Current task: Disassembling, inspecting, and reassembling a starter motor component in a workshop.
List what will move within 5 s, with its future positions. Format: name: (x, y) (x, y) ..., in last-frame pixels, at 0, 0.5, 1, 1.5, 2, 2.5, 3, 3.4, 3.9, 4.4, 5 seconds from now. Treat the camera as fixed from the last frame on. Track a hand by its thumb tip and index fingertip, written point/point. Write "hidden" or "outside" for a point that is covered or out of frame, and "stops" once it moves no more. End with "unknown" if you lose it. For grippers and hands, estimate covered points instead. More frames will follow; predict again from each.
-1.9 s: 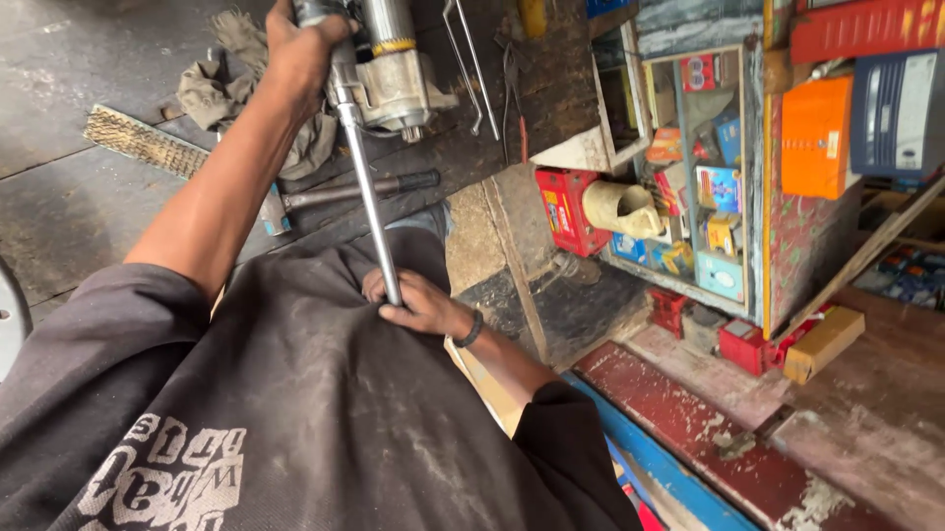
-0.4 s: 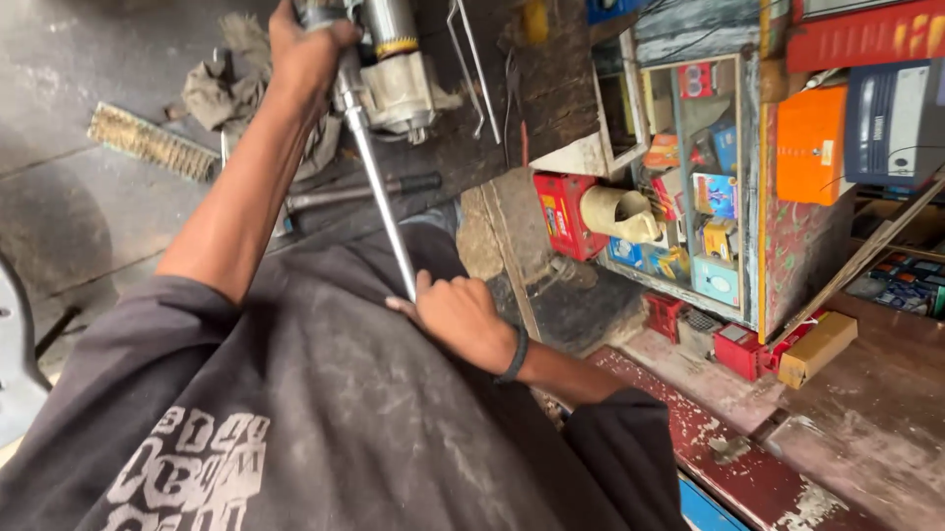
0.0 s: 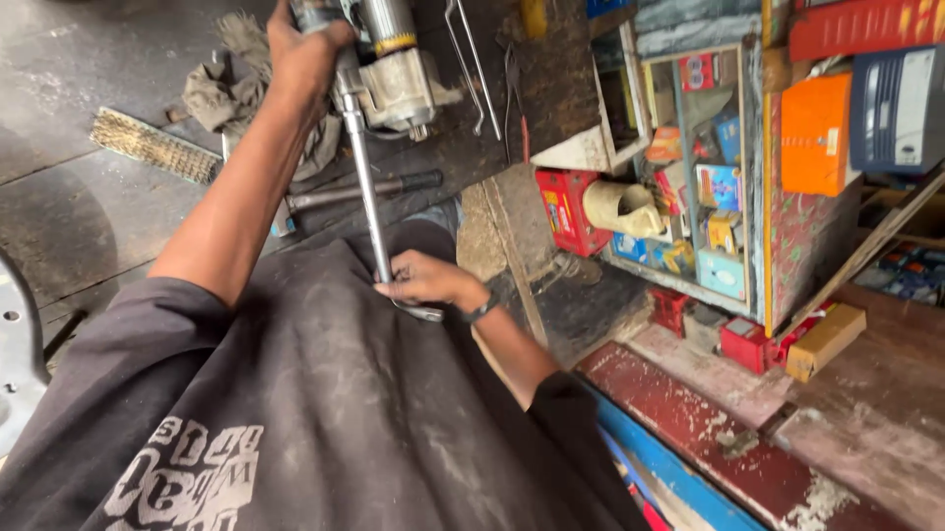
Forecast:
L-shaped chrome socket wrench: (368, 199) (385, 196) (384, 193) (385, 187) (363, 195) (303, 146) (310, 139) stops
cylindrical starter solenoid: (317, 16) (327, 18) (322, 40) (324, 28) (322, 28) (318, 36) (313, 31) (314, 26) (316, 25) (315, 15) (314, 28)
right hand: (383, 295)/(387, 297) (409, 222)/(384, 231) (385, 226)/(378, 216) (371, 210)/(374, 212) (368, 221)/(386, 222) (320, 165)/(314, 144) (339, 138)/(331, 105) (342, 138)/(351, 99) (338, 135)/(353, 92) (364, 157)/(362, 149) (346, 154)/(337, 136)

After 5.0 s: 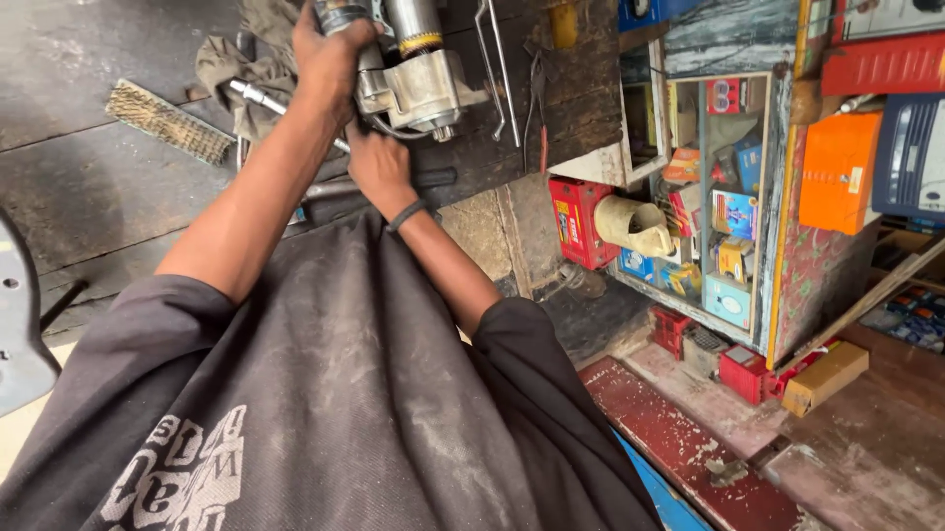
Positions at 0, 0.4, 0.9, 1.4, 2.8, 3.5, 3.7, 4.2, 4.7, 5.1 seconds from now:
starter motor housing with armature: (421, 66) (418, 62) (415, 64) (418, 68) (382, 66) (388, 53) (394, 46) (438, 56) (421, 89) (432, 88)
cylindrical starter solenoid: (343, 16) (338, 17) (333, 23) (337, 29) (308, 29) (326, 46) (328, 62) (415, 124) (428, 143) (429, 133)
left hand: (370, 26)/outside (367, 26)/outside (366, 22)/(353, 11) (371, 30)/(353, 16) (346, 31)/(323, 6) (359, 64)/(296, 9) (371, 76)/(302, 16) (444, 125)/(407, 82) (452, 138)/(419, 121) (442, 160)/(387, 105)
right hand: (362, 146)/(354, 126) (353, 137)/(354, 140) (349, 134)/(349, 125) (349, 138)/(355, 133) (408, 27)/(430, 11) (393, 55)/(412, 20) (405, 61)/(416, 15) (477, 42)/(438, 10) (456, 24)/(409, 38) (453, 148)/(463, 107)

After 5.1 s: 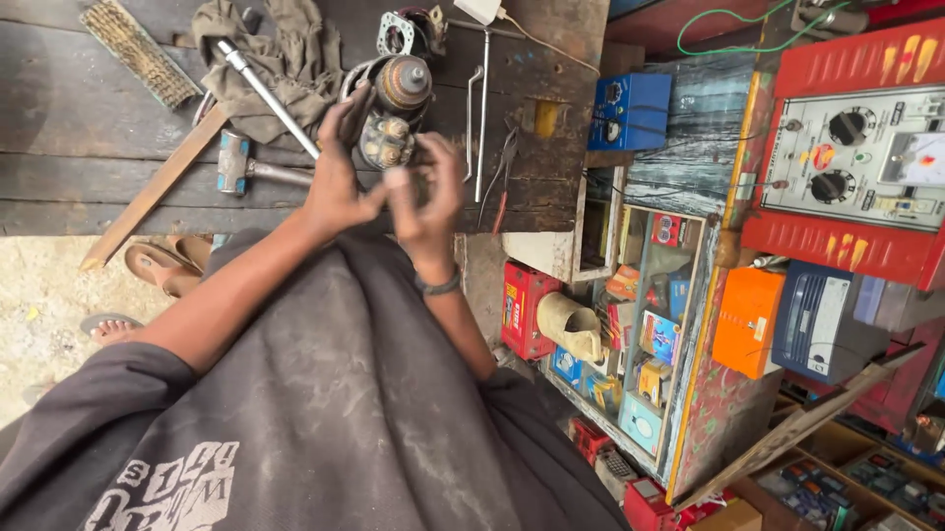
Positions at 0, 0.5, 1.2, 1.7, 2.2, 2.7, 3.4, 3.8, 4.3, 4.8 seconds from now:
starter motor housing with armature: (396, 91) (407, 108) (431, 105) stops
cylindrical starter solenoid: (387, 143) (431, 182) (466, 197) (458, 191) (450, 192) (458, 190) (453, 203) stops
small red rubber plug: hidden (401, 139) (401, 139) (401, 139) (400, 135) (377, 129) (384, 150) (391, 152) (393, 156) (395, 164)
left hand: (394, 175)/(352, 100) (391, 186)/(373, 113) (415, 185)/(408, 141) (394, 134)/(399, 119) (395, 143)/(406, 122) (376, 123)/(374, 116) (376, 146)/(382, 117) (390, 146)/(389, 139) (395, 146)/(387, 145) (398, 151)/(378, 142)
right hand: (402, 159)/(425, 127) (414, 186)/(459, 156) (507, 197)/(482, 176) (494, 187)/(465, 172) (483, 189)/(456, 174) (479, 190)/(454, 165) (454, 207)/(437, 182) stops

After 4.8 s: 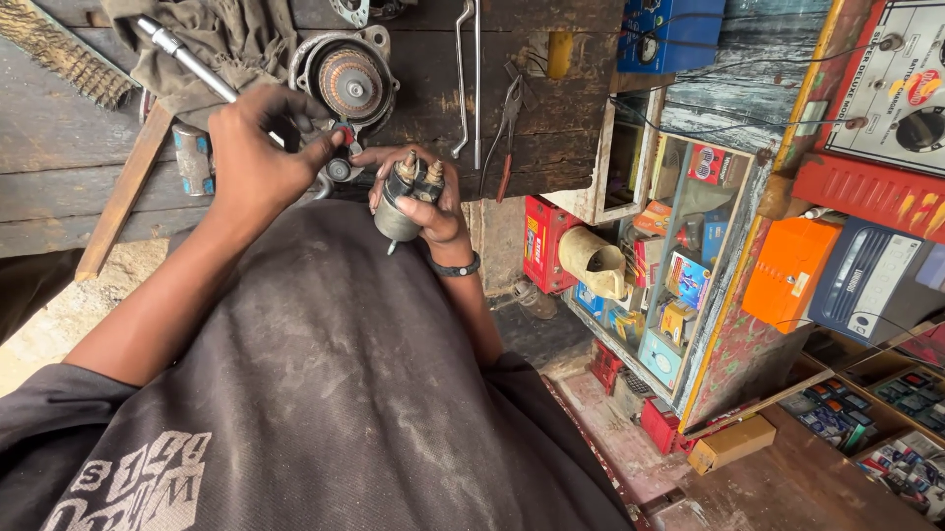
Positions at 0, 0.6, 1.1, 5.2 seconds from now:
cylindrical starter solenoid: (406, 198) (411, 199) (414, 199) (447, 166)
small red rubber plug: (345, 137) (345, 131) (346, 137) (376, 69)
left hand: (335, 130)/(310, 121) (337, 149)/(335, 121) (323, 152)/(330, 134) unknown
right hand: (406, 203)/(386, 172) (409, 202)/(389, 172) (413, 204)/(393, 175) (469, 193)/(460, 134)

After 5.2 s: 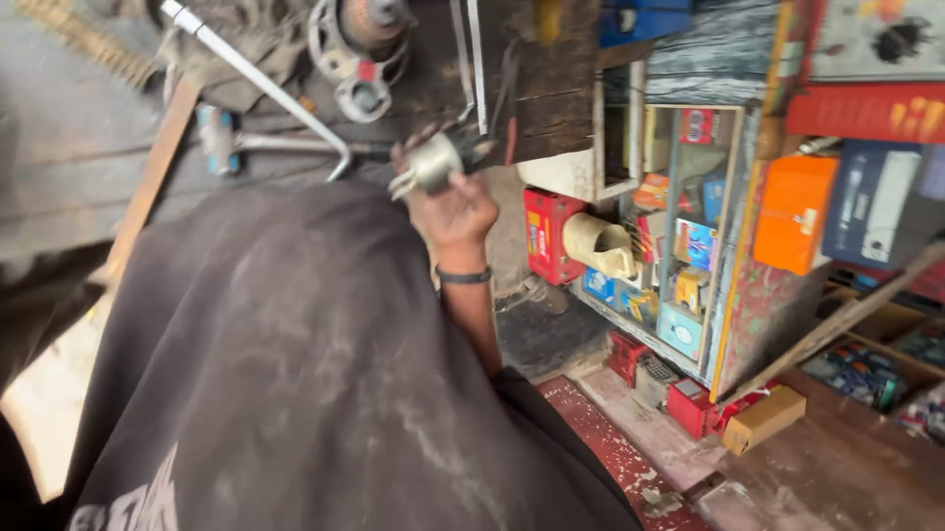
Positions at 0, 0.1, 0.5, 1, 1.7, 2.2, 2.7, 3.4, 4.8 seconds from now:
cylindrical starter solenoid: (439, 161) (458, 152) (422, 116) (511, 150) (444, 184) (434, 188) (420, 177) (396, 170) (358, 103)
small metal coil spring: hidden hidden hidden hidden (271, 172) (308, 183) (361, 199) (382, 187) hidden
right hand: (461, 184)/(449, 131) (458, 173)/(473, 120) (406, 162)/(453, 73) (541, 174)/(523, 120) (484, 190)/(460, 158) (474, 187)/(435, 159) (448, 186)/(418, 154) (438, 167)/(384, 139) (342, 149)/(383, 54)

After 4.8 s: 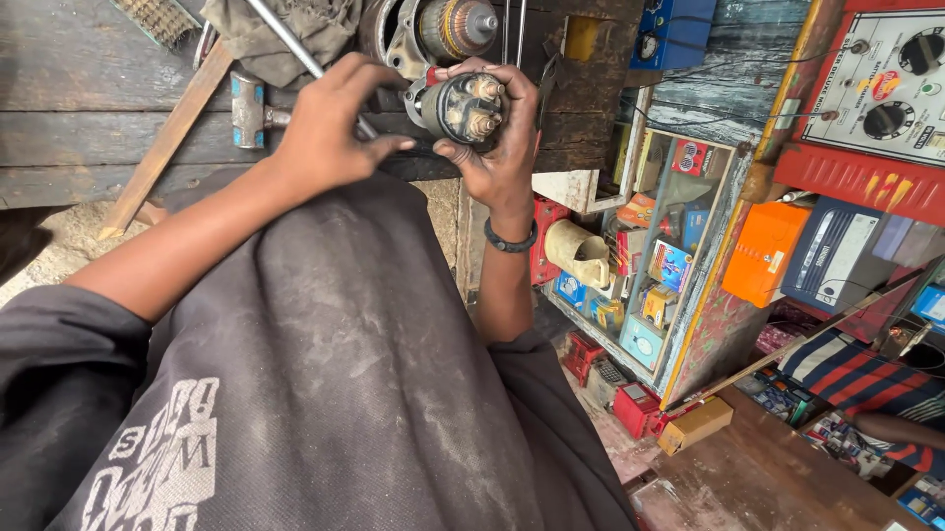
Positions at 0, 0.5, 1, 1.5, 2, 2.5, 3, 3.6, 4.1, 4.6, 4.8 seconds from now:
starter motor housing with armature: (433, 35) (433, 35) (433, 35) (433, 35) (433, 35) (433, 35) (433, 35) (433, 35) (433, 35) (452, 36) (446, 26)
cylindrical starter solenoid: (459, 109) (460, 108) (453, 112) (449, 106) (446, 111) (443, 113) (443, 119) (446, 118) (443, 114) (442, 116) (433, 116)
left hand: (407, 146)/(394, 77) (420, 141)/(415, 94) (409, 124)/(416, 81) (411, 131)/(410, 83) (414, 138)/(402, 74) (403, 130)/(406, 82) (409, 130)/(413, 80) (438, 148)/(463, 136) (428, 138)/(446, 112) (390, 61)/outside (393, 61)/(494, 15)
right hand: (434, 151)/(494, 67) (446, 145)/(493, 65) (427, 157)/(481, 74) (423, 148)/(482, 70) (419, 131)/(487, 79) (413, 130)/(479, 79) (409, 133)/(474, 85) (426, 134)/(487, 86) (421, 155)/(513, 75) (420, 127)/(467, 88) (421, 137)/(463, 96)

